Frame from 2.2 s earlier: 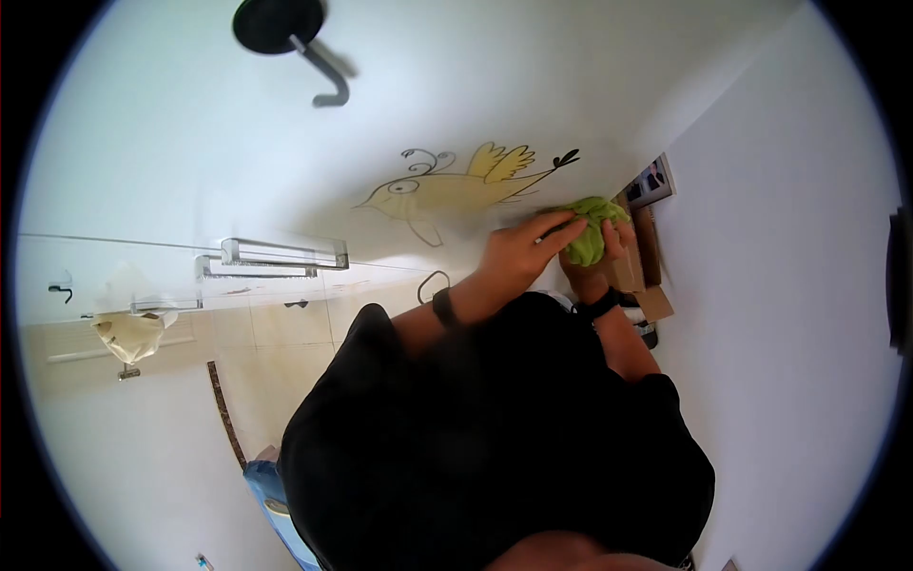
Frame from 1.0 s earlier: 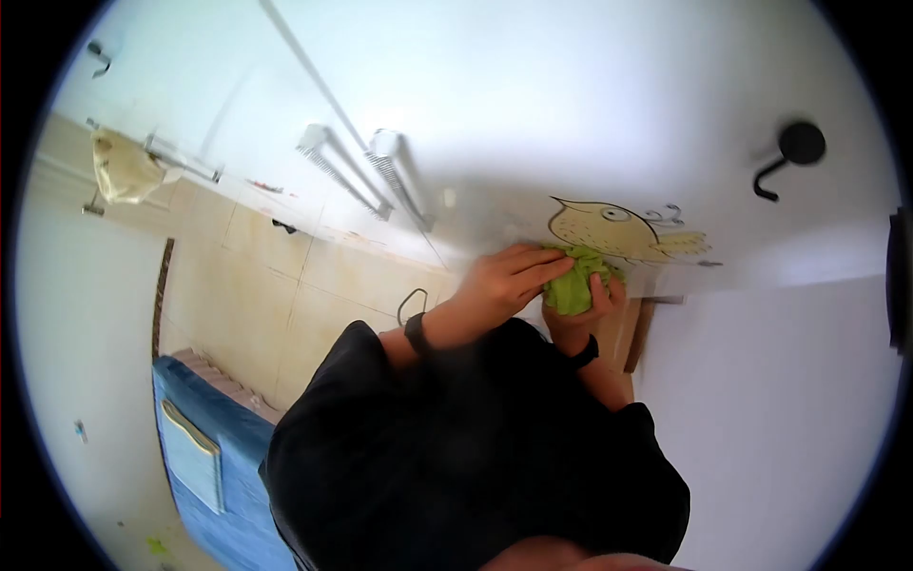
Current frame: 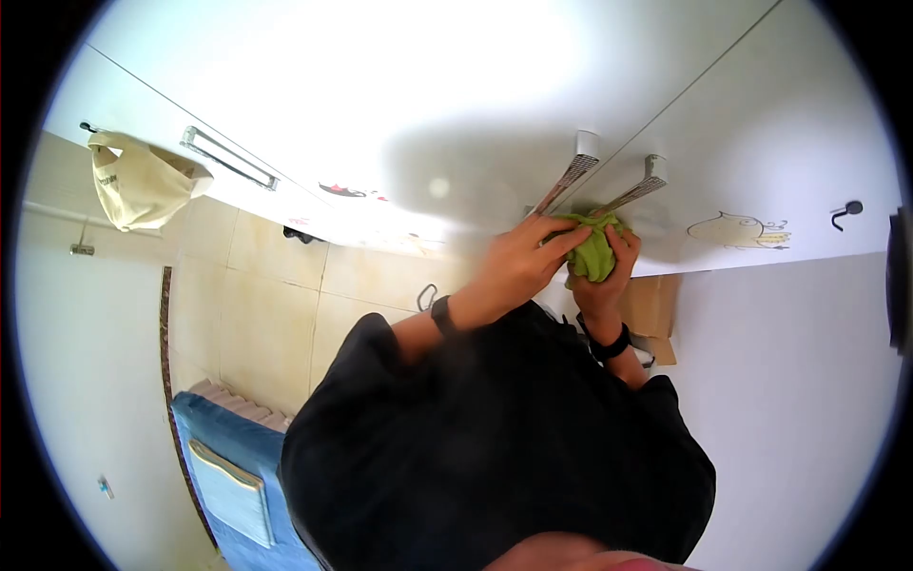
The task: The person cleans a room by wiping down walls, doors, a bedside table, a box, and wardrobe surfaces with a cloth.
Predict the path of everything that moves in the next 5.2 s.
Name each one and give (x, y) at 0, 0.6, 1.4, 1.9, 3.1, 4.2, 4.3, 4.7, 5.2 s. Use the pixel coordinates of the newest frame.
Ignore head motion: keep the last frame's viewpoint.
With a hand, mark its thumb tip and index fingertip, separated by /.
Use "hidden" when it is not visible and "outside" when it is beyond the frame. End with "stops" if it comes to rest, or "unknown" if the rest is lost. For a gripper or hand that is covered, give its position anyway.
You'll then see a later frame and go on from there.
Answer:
green cleaning cloth: (593, 247) (554, 229) (515, 246) (362, 182) (435, 184) (447, 201) (445, 202) (439, 201) (475, 199)
left hand: (561, 249)/(585, 230) (513, 223)/(538, 201) (475, 237)/(494, 216) (340, 189)/(328, 160) (399, 179)/(396, 160) (410, 198)/(414, 181) (408, 202)/(411, 185) (399, 200)/(402, 179) (433, 193)/(438, 173)
right hand: (573, 251)/(607, 226) (539, 220)/(580, 199) (498, 251)/(512, 224) (360, 200)/(349, 159) (421, 194)/(408, 163) (436, 212)/(426, 184) (431, 216)/(422, 186) (428, 210)/(410, 180) (462, 211)/(453, 180)

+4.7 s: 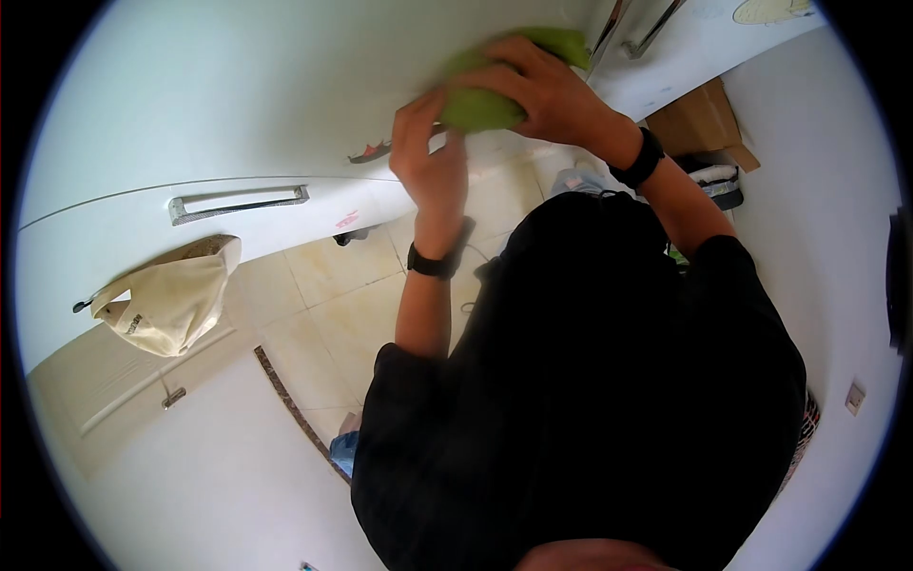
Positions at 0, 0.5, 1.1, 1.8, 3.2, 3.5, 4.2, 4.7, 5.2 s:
green cleaning cloth: (496, 86) (535, 62) (539, 108) (237, 220) (232, 227) (287, 212) (285, 223) (326, 204) (304, 225)
left hand: (449, 112)/(440, 86) (482, 83)/(478, 55) (506, 128)/(502, 100) (235, 236)/(208, 238) (238, 225)/(201, 228) (284, 221)/(260, 213) (283, 231)/(252, 223) (314, 224)/(296, 212) (299, 240)/(286, 226)
right hand: (488, 103)/(455, 77) (528, 82)/(507, 46) (540, 129)/(517, 96) (254, 234)/(214, 215) (242, 224)/(205, 203) (295, 216)/(272, 190) (298, 222)/(266, 197) (336, 209)/(316, 183) (312, 233)/(294, 216)

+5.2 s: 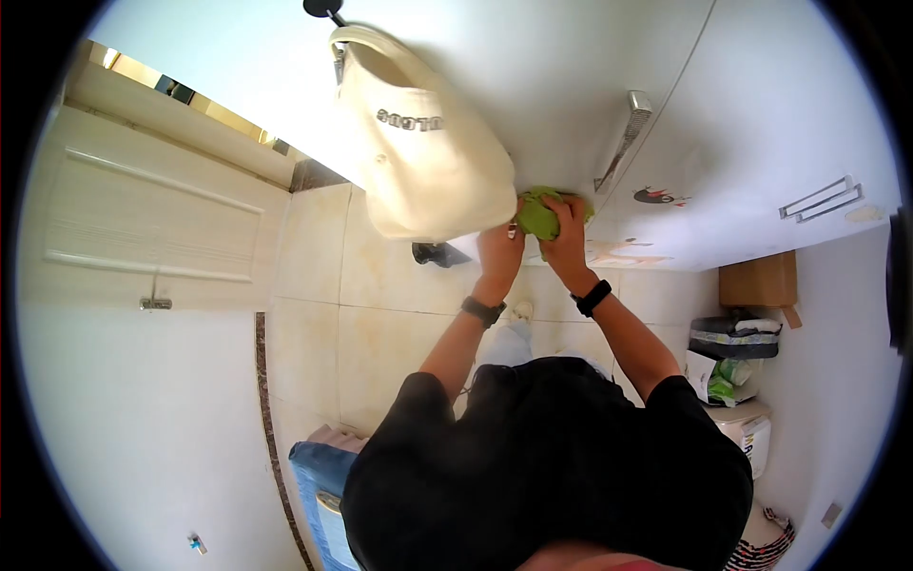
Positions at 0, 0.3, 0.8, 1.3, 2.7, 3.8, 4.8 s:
green cleaning cloth: (545, 213) (560, 204) (540, 199) (521, 194) hidden (546, 214) (548, 205)
cream baseball cap: (425, 147) (425, 147) (425, 147) (432, 249) (514, 254) (374, 155) (422, 150)
left hand: (521, 224)/(524, 202) (528, 213)/(537, 188) (474, 246)/(480, 217) (472, 259)/(489, 233) (459, 240)/(468, 224) (281, 122)/(318, 98) (342, 118)/(358, 121)
right hand: (540, 225)/(548, 198) (549, 214)/(563, 187) (510, 232)/(512, 210) (501, 227)/(514, 194) (537, 265)/(534, 232) (582, 211)/(526, 136) (564, 206)/(548, 156)

